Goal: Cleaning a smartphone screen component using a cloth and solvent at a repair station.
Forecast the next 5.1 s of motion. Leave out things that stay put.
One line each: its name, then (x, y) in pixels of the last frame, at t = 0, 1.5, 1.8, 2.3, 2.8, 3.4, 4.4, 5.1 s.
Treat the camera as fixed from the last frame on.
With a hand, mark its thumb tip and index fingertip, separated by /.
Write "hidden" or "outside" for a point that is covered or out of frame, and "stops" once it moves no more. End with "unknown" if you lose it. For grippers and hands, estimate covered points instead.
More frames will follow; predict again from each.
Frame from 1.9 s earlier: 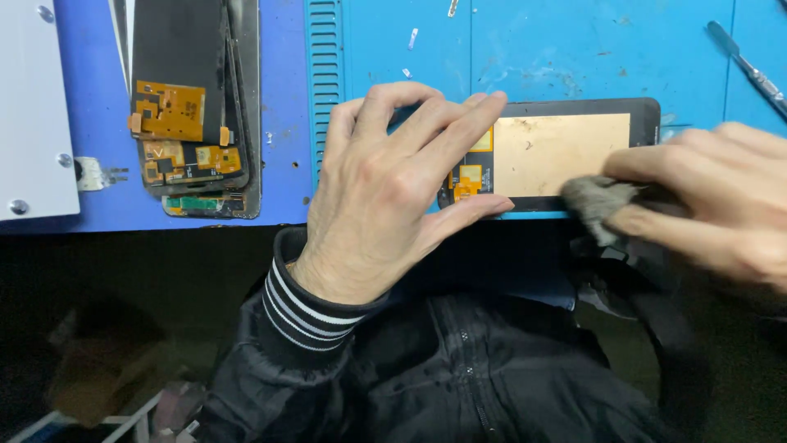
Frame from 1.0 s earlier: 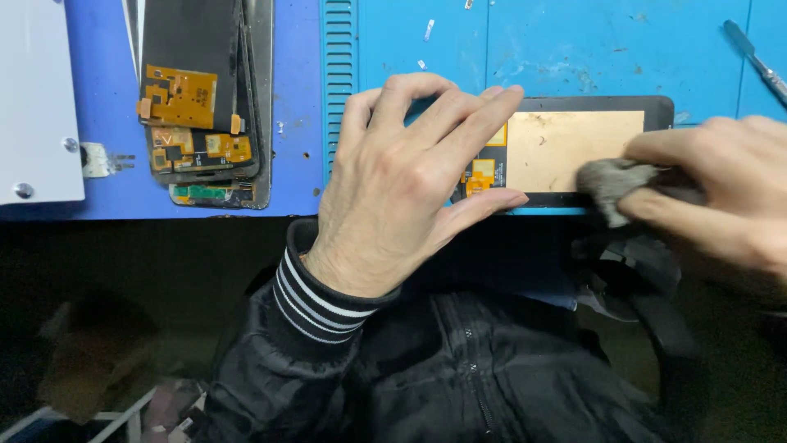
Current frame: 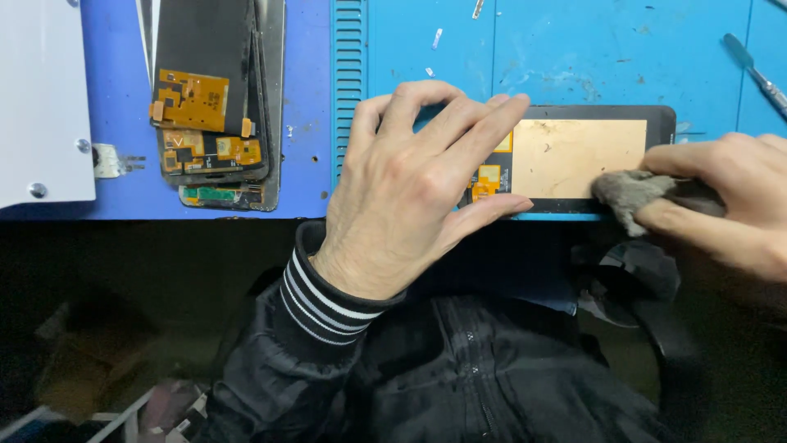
grey cleaning cloth: (635, 197) (585, 202) (608, 202) (578, 200) (561, 202) (561, 201) (613, 196) (568, 196)
left hand: (529, 199)/(518, 97) (534, 215)/(515, 98) (535, 211)/(518, 99) (538, 216)/(518, 100) (530, 228)/(516, 103) (528, 231)/(516, 105) (529, 233)/(519, 114) (534, 228)/(521, 112)
right hand: (624, 214)/(630, 202) (616, 218)/(603, 182) (623, 216)/(629, 203) (624, 229)/(599, 207) (615, 229)/(589, 209) (613, 228)/(590, 205) (629, 222)/(609, 197) (609, 219)/(592, 206)

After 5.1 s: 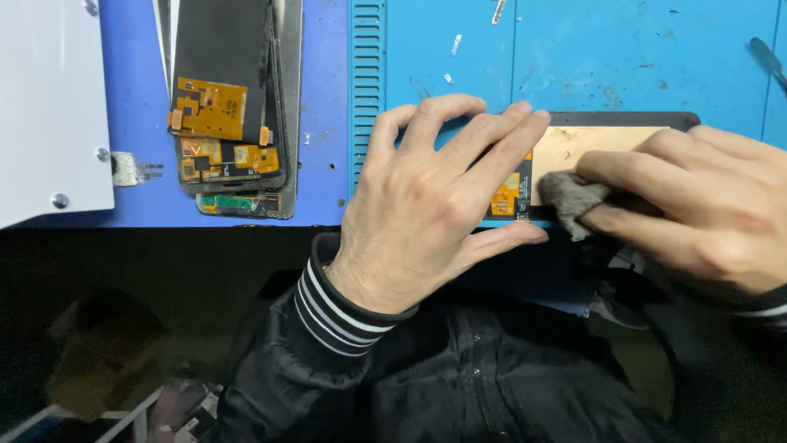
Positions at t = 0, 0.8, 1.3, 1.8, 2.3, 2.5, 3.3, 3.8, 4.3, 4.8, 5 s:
grey cleaning cloth: (578, 199) (573, 206) (681, 208) (610, 184) (644, 207) (592, 176) (638, 201) (618, 184) (596, 166) (644, 177) (627, 169)
right hand: (620, 224)/(602, 209) (611, 229)/(591, 215) (675, 223)/(657, 206) (642, 201)/(620, 182) (649, 222)/(630, 183) (619, 194)/(606, 182) (649, 224)/(624, 195) (654, 208)/(626, 195) (626, 193)/(605, 176) (662, 212)/(632, 178) (653, 181)/(640, 160)

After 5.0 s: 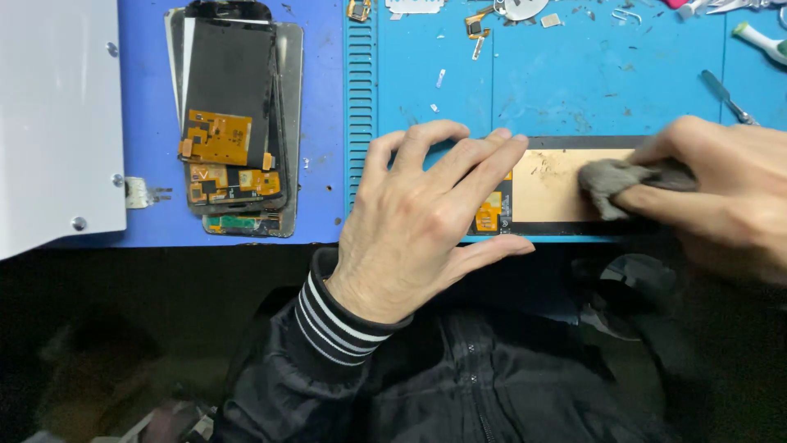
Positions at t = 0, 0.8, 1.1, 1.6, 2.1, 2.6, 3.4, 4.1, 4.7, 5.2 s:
grey cleaning cloth: (617, 183) (571, 176) (569, 172) (616, 180) (623, 184) (568, 163) (570, 163) (617, 162) stops
right hand: (642, 195)/(629, 175) (613, 198)/(587, 186) (619, 179)/(581, 181) (635, 202)/(610, 184) (634, 187)/(625, 167) (609, 180)/(583, 177) (608, 166)/(593, 165) (626, 172)/(621, 156) (614, 178)/(616, 149) (613, 176)/(618, 161)

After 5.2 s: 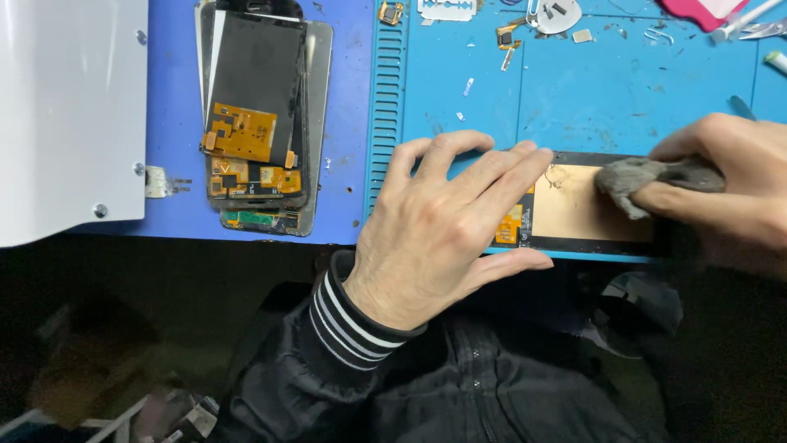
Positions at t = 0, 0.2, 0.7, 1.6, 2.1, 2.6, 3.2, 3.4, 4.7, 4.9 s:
grey cleaning cloth: (639, 180) (599, 170) (595, 166) (622, 174) (592, 166) (598, 168) (687, 177) (582, 169) (587, 178) (619, 180)
right hand: (637, 189)/(642, 175) (655, 210)/(613, 179) (643, 193)/(617, 172) (639, 191)/(638, 168) (618, 187)/(619, 169) (626, 193)/(617, 174) (673, 187)/(685, 194) (611, 184)/(580, 173) (621, 195)/(603, 188) (636, 197)/(622, 184)

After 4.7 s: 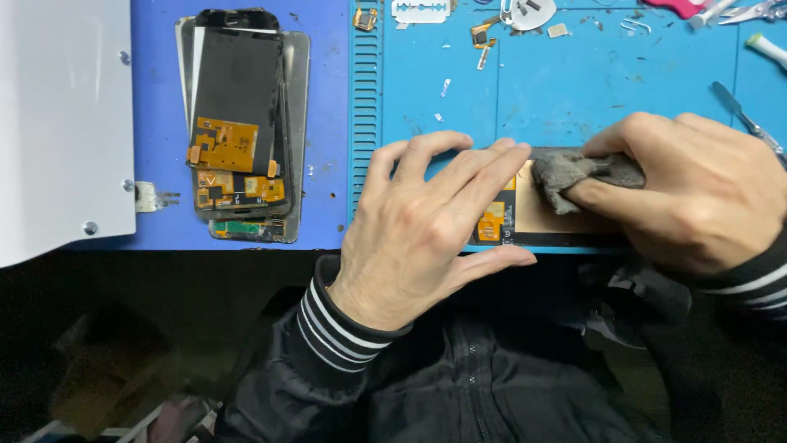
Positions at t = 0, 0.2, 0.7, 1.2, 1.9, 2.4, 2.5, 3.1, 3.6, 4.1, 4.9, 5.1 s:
grey cleaning cloth: (572, 174) (603, 175) (603, 188) (588, 189) (628, 213) (577, 196) (627, 219) (584, 200) (590, 210) (621, 216) (568, 196) (624, 223)
right hand: (605, 190)/(588, 183) (620, 191)/(607, 178) (642, 205)/(614, 194) (634, 210)/(606, 198) (635, 224)/(630, 201) (616, 225)/(592, 212) (636, 230)/(630, 205) (631, 233)/(595, 213) (619, 226)/(600, 209) (636, 238)/(620, 212) (609, 232)/(585, 209) (642, 240)/(607, 211)

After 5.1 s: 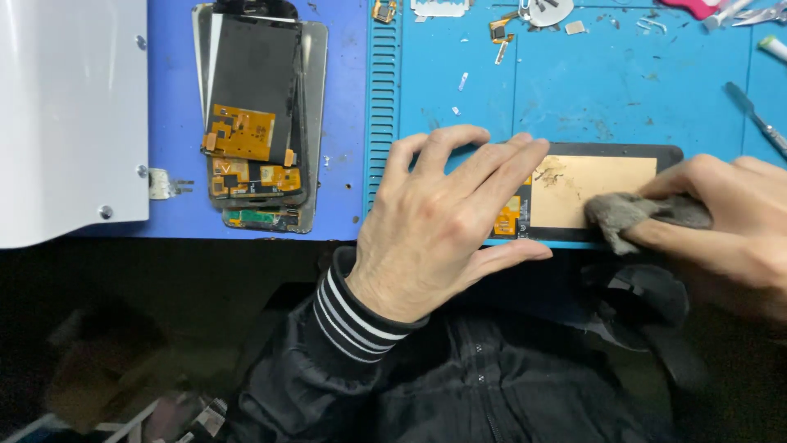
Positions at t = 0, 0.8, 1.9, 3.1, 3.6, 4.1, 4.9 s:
grey cleaning cloth: (628, 217) (592, 202) (592, 191) (566, 170) (610, 196) (694, 315) (401, 274)
left hand: (554, 247)/(538, 137) (548, 248)/(531, 139) (546, 251)/(529, 145) (545, 249)/(528, 142) (548, 253)/(529, 147) (569, 306)/(555, 173) (436, 288)/(410, 273)
right hand: (646, 233)/(612, 204) (620, 223)/(609, 202) (619, 198)/(598, 201) (593, 185)/(577, 185) (620, 215)/(603, 204) (705, 340)/(701, 315) outside

